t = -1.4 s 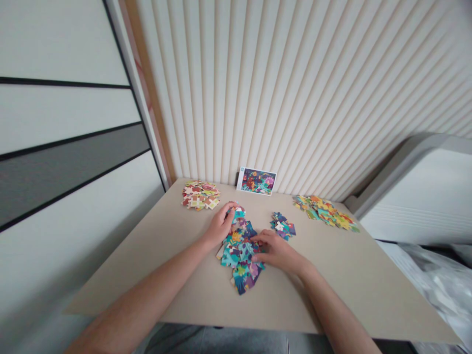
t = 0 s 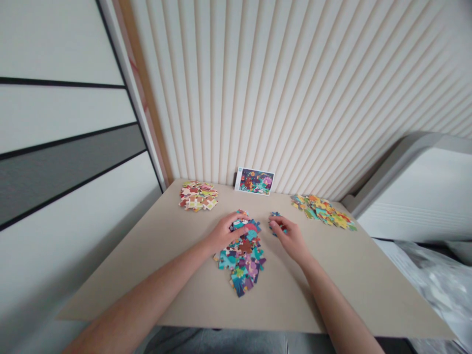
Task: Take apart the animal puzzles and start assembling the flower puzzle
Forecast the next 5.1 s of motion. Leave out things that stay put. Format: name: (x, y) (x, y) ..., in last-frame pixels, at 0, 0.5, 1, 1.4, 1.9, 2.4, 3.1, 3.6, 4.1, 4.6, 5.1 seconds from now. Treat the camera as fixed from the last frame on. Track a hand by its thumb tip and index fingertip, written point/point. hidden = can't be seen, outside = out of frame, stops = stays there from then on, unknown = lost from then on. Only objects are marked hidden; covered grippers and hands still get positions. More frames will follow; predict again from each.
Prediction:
small stack of colorful puzzle pieces: (240, 224) (235, 215) (233, 216) (233, 217) (239, 227) (239, 229) (233, 217) (232, 217) (230, 217) (239, 229) (222, 210)
reddish-brown puzzle piece: (246, 246) (246, 246) (247, 244) (256, 233) (258, 228) (254, 231) (246, 214) (243, 214) (242, 215) hidden hidden
dark blue puzzle piece: hidden hidden hidden hidden hidden hidden (247, 236) (250, 240) (270, 219) (253, 229) (229, 209)
left hand: (247, 228)/(250, 220) (240, 216)/(241, 212) (239, 215)/(240, 212) (239, 216)/(242, 213) (248, 230)/(250, 223) (248, 231)/(252, 224) (240, 217)/(240, 211) (238, 215)/(238, 210) (236, 214)/(237, 213) (248, 233)/(249, 227) (224, 211)/(224, 206)
right hand: (272, 224)/(269, 221) (285, 218)/(287, 216) (247, 249)/(248, 239) (261, 233)/(261, 227) (263, 228)/(261, 224) (258, 231)/(258, 230) (275, 224)/(272, 219) (252, 243)/(253, 237) (275, 221)/(275, 217) (258, 231)/(259, 229) (252, 247)/(252, 233)

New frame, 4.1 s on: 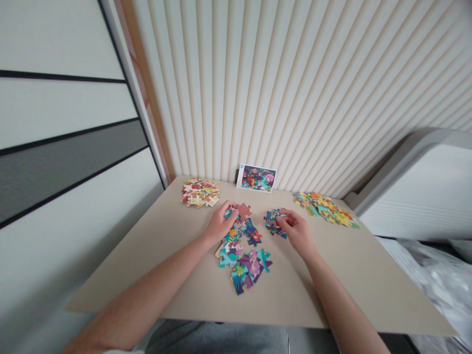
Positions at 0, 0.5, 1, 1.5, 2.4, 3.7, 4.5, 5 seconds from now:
small stack of colorful puzzle pieces: (232, 213) (242, 226) (226, 207) (203, 229) (194, 234) hidden (191, 234) (191, 234)
dark blue puzzle piece: (273, 216) (256, 226) (231, 206) hidden hidden hidden hidden hidden
navy puzzle piece with red flower: (254, 237) (254, 237) (255, 236) (263, 236) (211, 241) hidden hidden hidden
left hand: (238, 210)/(239, 209) (251, 230)/(251, 224) (226, 207)/(226, 203) (203, 224)/(205, 216) (199, 224)/(202, 210) (208, 232)/(214, 224) (224, 242)/(229, 230) (231, 250)/(233, 238)
right hand: (277, 218)/(278, 215) (260, 228)/(261, 226) (254, 243)/(254, 230) (261, 245)/(263, 235) (233, 228)/(229, 219) (282, 215)/(282, 212) (250, 243)/(251, 220) (250, 237)/(253, 235)

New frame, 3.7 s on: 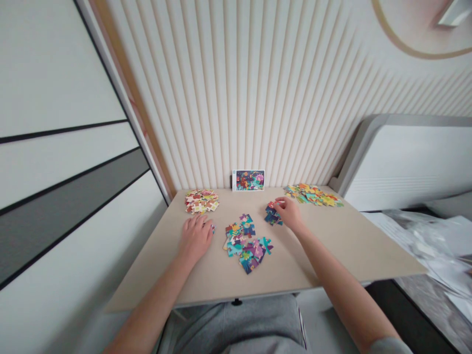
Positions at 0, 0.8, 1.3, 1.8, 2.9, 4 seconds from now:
navy and teal puzzle piece: (247, 225) (250, 223) (253, 222) (238, 232) (281, 210) hidden
turquoise puzzle piece: (266, 245) (266, 245) (266, 245) (266, 245) (266, 245) (261, 230)
left hand: (213, 229)/(217, 223) (228, 235)/(231, 225) (236, 240)/(235, 231) (231, 233)/(231, 234) (237, 273)/(236, 256) (229, 244)/(233, 240)
right hand: (273, 205)/(274, 203) (251, 233)/(249, 214) (249, 225)/(252, 224) (241, 239)/(239, 235) (279, 209)/(278, 201) (262, 229)/(261, 227)

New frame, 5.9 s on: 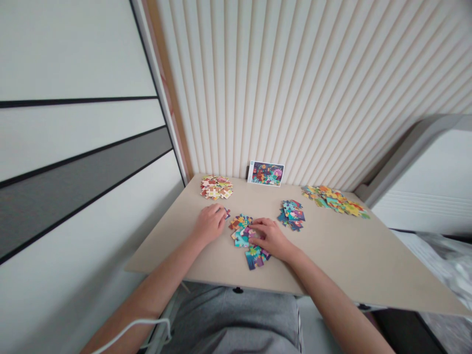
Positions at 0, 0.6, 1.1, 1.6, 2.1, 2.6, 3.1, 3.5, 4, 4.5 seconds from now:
teal and blue puzzle piece: hidden (253, 229) (257, 220) (259, 217) (248, 229) (224, 216) hidden hidden hidden hidden
teal puzzle piece with white flower: (240, 238) (244, 236) (239, 223) (239, 220) (244, 232) (282, 212) (290, 212) stops
orange and teal puzzle piece: (238, 223) (238, 223) (238, 223) (238, 223) (238, 223) (238, 223) (238, 223) (243, 223) (250, 229) (252, 224)
left hand: (223, 217)/(227, 218) (241, 245)/(246, 229) (238, 228)/(235, 227) (234, 219)/(234, 215) (242, 233)/(240, 229) (221, 212)/(224, 205) (237, 225)/(240, 216) (241, 231)/(243, 216) (242, 233)/(250, 222) (242, 230)/(245, 218)
right hand: (251, 241)/(248, 229) (259, 229)/(260, 230) (263, 221)/(265, 222) (266, 219)/(267, 221) (254, 232)/(255, 229) (287, 209)/(284, 207) (260, 227)/(256, 222) (253, 239)/(248, 225) (253, 236)/(250, 225) (259, 223)/(255, 224)

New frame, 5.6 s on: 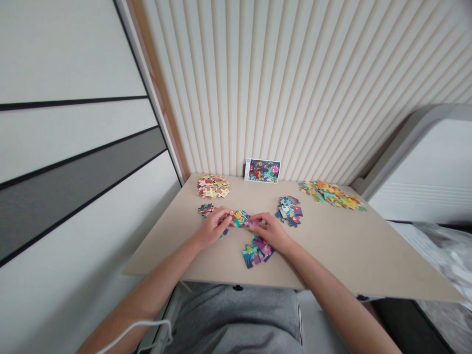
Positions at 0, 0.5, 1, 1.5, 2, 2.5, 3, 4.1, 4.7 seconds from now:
orange and teal puzzle piece: (237, 218) (226, 222) hidden hidden hidden hidden hidden hidden hidden
pink puzzle piece: (253, 223) (253, 224) (253, 220) (242, 225) (235, 222) (233, 222) hidden hidden hidden
blue floral puzzle piece: hidden (242, 217) (242, 217) (244, 216) (247, 215) (255, 215) (250, 221) (237, 213) (238, 214)
purple and yellow puzzle piece: hidden hidden hidden hidden hidden hidden hidden (255, 214) (245, 220)
left hand: (231, 219)/(234, 217) (223, 214)/(227, 208) (236, 227)/(241, 222) (243, 235)/(246, 215) (235, 227)/(240, 213) (233, 228)/(239, 215) (238, 230)/(246, 215) (237, 221)/(235, 207) (236, 221)/(235, 206)
right hand: (251, 228)/(251, 221) (254, 230)/(255, 220) (258, 224)/(258, 219) (247, 227)/(246, 221) (252, 228)/(247, 225) (257, 223)/(260, 215) (258, 225)/(256, 216) (260, 217)/(260, 208) (248, 223)/(244, 210)

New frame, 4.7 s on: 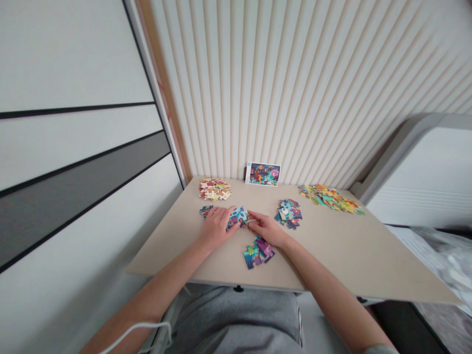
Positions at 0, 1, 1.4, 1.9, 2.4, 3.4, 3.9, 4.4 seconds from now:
blue floral puzzle piece: (240, 215) (248, 226) (292, 210) hidden hidden hidden hidden hidden
green and yellow puzzle piece: (251, 253) (251, 253) (251, 253) (253, 252) (254, 250) (254, 226) (269, 211) (276, 214)
left hand: (238, 223)/(237, 208) (243, 235)/(249, 218) (248, 257)/(257, 244) (248, 263)/(253, 247) (247, 254)/(248, 239) (241, 234)/(245, 228) (242, 234)/(248, 225) (244, 240)/(246, 237)
right hand: (250, 225)/(246, 212) (258, 226)/(255, 223) (296, 206)/(297, 200) (268, 236)/(263, 224) (262, 256)/(253, 243) (259, 230)/(255, 219) (274, 212)/(276, 218) (274, 225)/(271, 220)

